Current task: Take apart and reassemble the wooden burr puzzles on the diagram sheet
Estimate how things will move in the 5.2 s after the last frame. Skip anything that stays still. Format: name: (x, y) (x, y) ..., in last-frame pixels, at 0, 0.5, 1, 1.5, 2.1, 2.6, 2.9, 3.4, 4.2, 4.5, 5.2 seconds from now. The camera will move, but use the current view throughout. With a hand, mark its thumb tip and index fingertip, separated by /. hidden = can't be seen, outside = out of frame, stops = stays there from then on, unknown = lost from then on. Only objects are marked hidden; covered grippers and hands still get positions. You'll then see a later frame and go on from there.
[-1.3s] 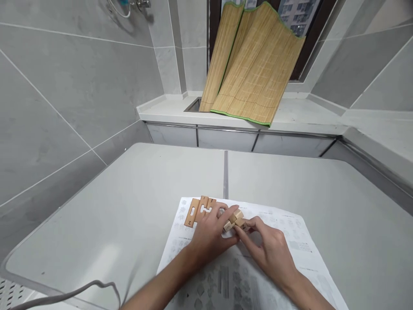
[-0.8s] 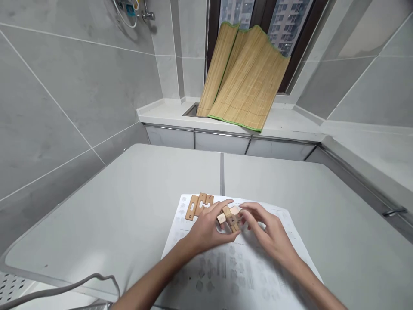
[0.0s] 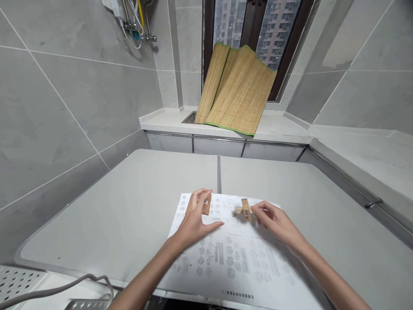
small light wooden burr puzzle: (244, 209) (273, 203) (270, 200) stops
flat brown wooden piece with closed slot: (196, 203) (199, 203) (199, 206) (196, 207) (196, 200) (196, 196) (199, 193) (218, 196) (218, 198) (221, 201) (215, 196)
flat brown wooden piece with C-shaped notch: (203, 200) (204, 200) (208, 200) (204, 196) (205, 184) (205, 184) (205, 184) (205, 184) (205, 184) (205, 184) hidden
flat brown wooden piece with narrow notch: (206, 204) (208, 204) (211, 207) (212, 209) (217, 206) (227, 215) (224, 216) (226, 213) (226, 212) (224, 211) (221, 208)
left hand: (220, 223)/(214, 192) (210, 217)/(208, 190) (212, 222)/(210, 191) (199, 219)/(201, 195) (192, 201)/(195, 196) (193, 198)/(195, 194) (196, 193)/(201, 193) (215, 197)/(222, 196) (214, 202)/(222, 192) (216, 207)/(222, 196) (209, 202)/(217, 191)
right hand: (253, 207)/(254, 216) (280, 200)/(284, 212) (258, 207)/(257, 205) (212, 216)/(212, 194) (217, 207)/(219, 193) (221, 203)/(215, 197) (218, 202)/(212, 208) (222, 194)/(217, 208) (221, 196)/(217, 210) (221, 196)/(219, 212) (220, 200)/(216, 214)

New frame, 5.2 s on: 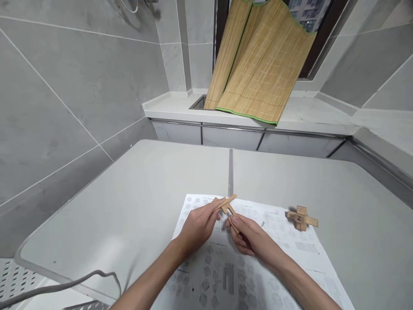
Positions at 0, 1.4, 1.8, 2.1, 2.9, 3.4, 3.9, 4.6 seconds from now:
flat brown wooden piece with closed slot: (225, 202) (229, 206) (230, 206) (231, 206) (234, 218) (235, 224) (230, 218) (205, 192)
flat brown wooden piece with narrow notch: (231, 216) (226, 204) (227, 203) (227, 203) (237, 224) (228, 215) (224, 213) (201, 190)
left hand: (217, 212)/(227, 198) (218, 213)/(227, 208) (221, 214)/(229, 208) (229, 219)/(230, 208) (229, 214)/(237, 210) (227, 210)/(232, 222) (222, 204)/(222, 220) (196, 187)/(204, 192)
right hand: (232, 214)/(226, 229) (232, 213)/(227, 226) (232, 212)/(228, 224) (235, 212)/(231, 226) (242, 222)/(252, 240) (231, 222)/(226, 240) (232, 222)/(226, 216) (231, 217)/(228, 206)

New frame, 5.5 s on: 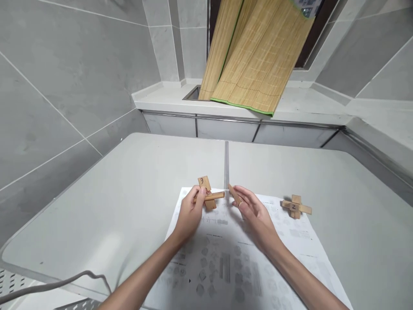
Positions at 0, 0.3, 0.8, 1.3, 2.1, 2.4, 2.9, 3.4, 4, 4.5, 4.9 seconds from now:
flat brown wooden piece with closed slot: (214, 196) (218, 201) (217, 203) (222, 209) (224, 214) (224, 221) (237, 207) (273, 197) stops
flat brown wooden piece with C-shaped notch: (235, 195) (230, 196) (229, 201) (222, 206) (222, 213) (222, 218) (237, 207) (273, 197) stops
flat brown wooden piece with narrow notch: (207, 193) (212, 197) (211, 198) (217, 205) (219, 215) (219, 219) (236, 207) (273, 197) stops
left hand: (204, 188)/(206, 200) (209, 191)/(208, 204) (208, 193)/(208, 206) (212, 198)/(217, 190) (213, 205)/(221, 200) (213, 206)/(220, 204) (217, 209)/(223, 191) (227, 223)/(231, 206) (227, 223)/(231, 208) (224, 220)/(229, 211) (224, 218)/(228, 215)
right hand: (237, 201)/(234, 187) (232, 205)/(232, 190) (229, 211)/(228, 192) (219, 224)/(222, 198) (223, 226)/(219, 202) (220, 231)/(215, 206) (234, 221)/(236, 194) (267, 207)/(278, 191) (269, 205)/(284, 188) (251, 229)/(248, 235) (249, 225)/(249, 236)

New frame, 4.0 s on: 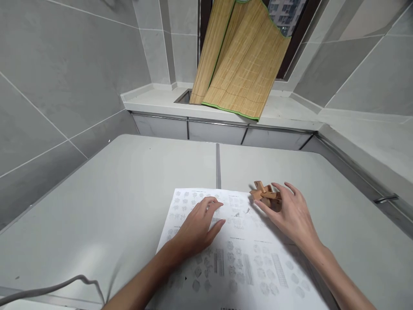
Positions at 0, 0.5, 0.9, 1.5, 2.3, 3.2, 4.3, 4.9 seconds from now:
small light wooden burr puzzle: (276, 203) (276, 203) (276, 203) (276, 203) (279, 202) (224, 202) (221, 208) (222, 209)
left hand: (221, 221)/(224, 207) (218, 218)/(223, 209) (218, 217)/(221, 213) (217, 203)/(219, 204) (217, 202)/(217, 205) (208, 197)/(213, 200) (227, 218)/(220, 210) (230, 219)/(222, 206)
right hand: (258, 202)/(270, 186) (243, 224)/(241, 230) (241, 221)/(241, 232) (244, 219)/(243, 230) (290, 198)/(291, 203) (232, 204)/(230, 207) (228, 215)/(227, 212) (229, 214)/(227, 208)

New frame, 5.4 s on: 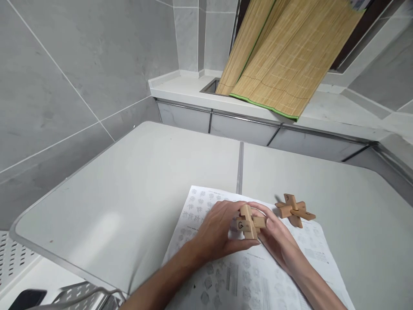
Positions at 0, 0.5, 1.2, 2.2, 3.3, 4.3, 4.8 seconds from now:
small light wooden burr puzzle: (250, 223) (226, 195) (212, 202) (224, 226) (223, 230) (196, 190) (196, 191)
short light notched wooden piece: hidden (244, 216) (239, 219) (232, 226) (231, 230) (202, 188) (202, 189)
short light notched wooden piece: hidden (224, 229) (224, 229) (224, 226) (224, 230) (197, 190) (196, 191)
left hand: (261, 246)/(252, 208) (235, 203)/(227, 191) (221, 211)/(211, 196) (228, 245)/(227, 217) (233, 252)/(232, 224) (212, 196)/(197, 177) (265, 201)/(261, 205)
right hand: (266, 217)/(249, 204) (244, 224)/(245, 207) (241, 230)/(240, 208) (237, 242)/(232, 212) (234, 247)/(237, 212) (249, 220)/(245, 219) (284, 203)/(280, 211)

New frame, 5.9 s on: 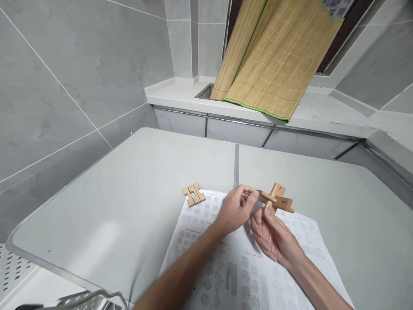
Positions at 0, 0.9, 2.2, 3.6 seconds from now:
flat brown wooden piece with closed slot: (276, 200) (257, 195) (264, 198) (254, 188)
flat brown wooden piece with C-shaped notch: (276, 200) (257, 195) (264, 198) (282, 194)
flat brown wooden piece with narrow notch: (276, 200) (257, 195) (264, 201) (256, 195)
left hand: (257, 193)/(258, 196) (256, 192)/(258, 187) (277, 223)/(254, 180) (269, 210)/(246, 176)
right hand: (263, 210)/(260, 225) (264, 205)/(253, 223) (275, 197)/(267, 197) (288, 191)/(280, 190)

